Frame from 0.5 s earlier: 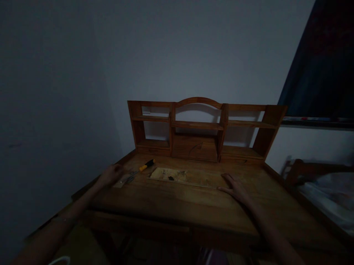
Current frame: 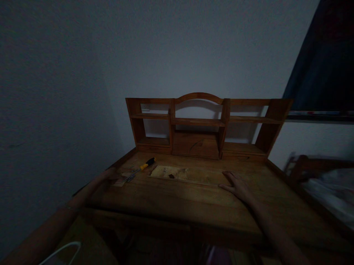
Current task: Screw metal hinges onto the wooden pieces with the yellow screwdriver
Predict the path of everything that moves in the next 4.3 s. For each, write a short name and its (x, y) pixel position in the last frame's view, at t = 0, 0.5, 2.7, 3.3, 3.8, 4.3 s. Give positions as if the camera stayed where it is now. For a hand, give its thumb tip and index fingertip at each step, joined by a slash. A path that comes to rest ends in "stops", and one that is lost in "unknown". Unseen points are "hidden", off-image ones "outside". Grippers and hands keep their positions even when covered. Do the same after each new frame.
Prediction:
small square wooden piece: (140, 175) (157, 171) (207, 195) stops
small metal hinge: (131, 177) hidden hidden (202, 163) (202, 165) (204, 165)
right hand: (223, 184)/(222, 173) (222, 185)/(222, 174) (223, 182)/(222, 171) (203, 168)/(204, 155) (202, 168)/(203, 157) (204, 168)/(204, 158)

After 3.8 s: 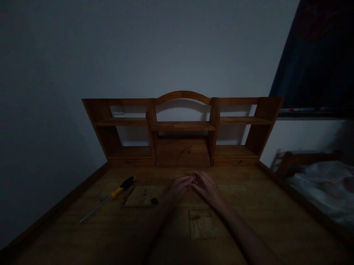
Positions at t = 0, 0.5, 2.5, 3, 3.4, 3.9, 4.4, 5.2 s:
right hand: (193, 185)/(193, 172) (195, 184)/(194, 172) (196, 181)/(195, 177) (195, 184)/(197, 182) (197, 181)/(197, 179) (195, 183)/(197, 181) (196, 182)/(195, 179) (197, 183)/(199, 178)

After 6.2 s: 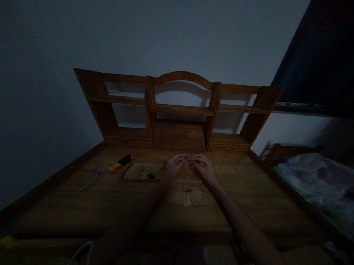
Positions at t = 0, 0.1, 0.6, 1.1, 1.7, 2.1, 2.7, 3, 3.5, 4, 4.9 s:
small metal hinge: (188, 160) (188, 160) (190, 160) (191, 162) (190, 181) stops
left hand: (187, 160)/(187, 157) (187, 160)/(187, 156) (189, 161)/(188, 157) (190, 162)/(188, 162) (188, 163)/(188, 163) (189, 177)/(191, 170) (189, 176)/(191, 170) (189, 177)/(190, 169) (189, 176)/(190, 170) (189, 175)/(190, 170) (189, 177)/(188, 175)
right hand: (192, 162)/(190, 161) (192, 162)/(190, 159) (195, 158)/(193, 157) (194, 161)/(193, 160) (193, 179)/(190, 176) (194, 178)/(191, 176) (194, 177)/(191, 175) (191, 183)/(191, 178) stops

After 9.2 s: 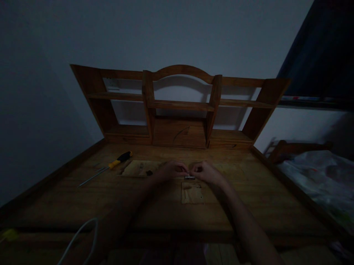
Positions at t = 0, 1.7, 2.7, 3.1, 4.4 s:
yellow and black screwdriver: (110, 166) (118, 156) (206, 119) (193, 144) (188, 149)
left hand: (188, 175)/(188, 173) (127, 157)/(128, 155) (176, 146)/(178, 149) (189, 181)/(190, 175) (190, 177)/(191, 175)
right hand: (191, 172)/(192, 175) (201, 155)/(199, 162) (217, 116)/(220, 113) (192, 144)/(198, 137) (184, 146)/(190, 138)

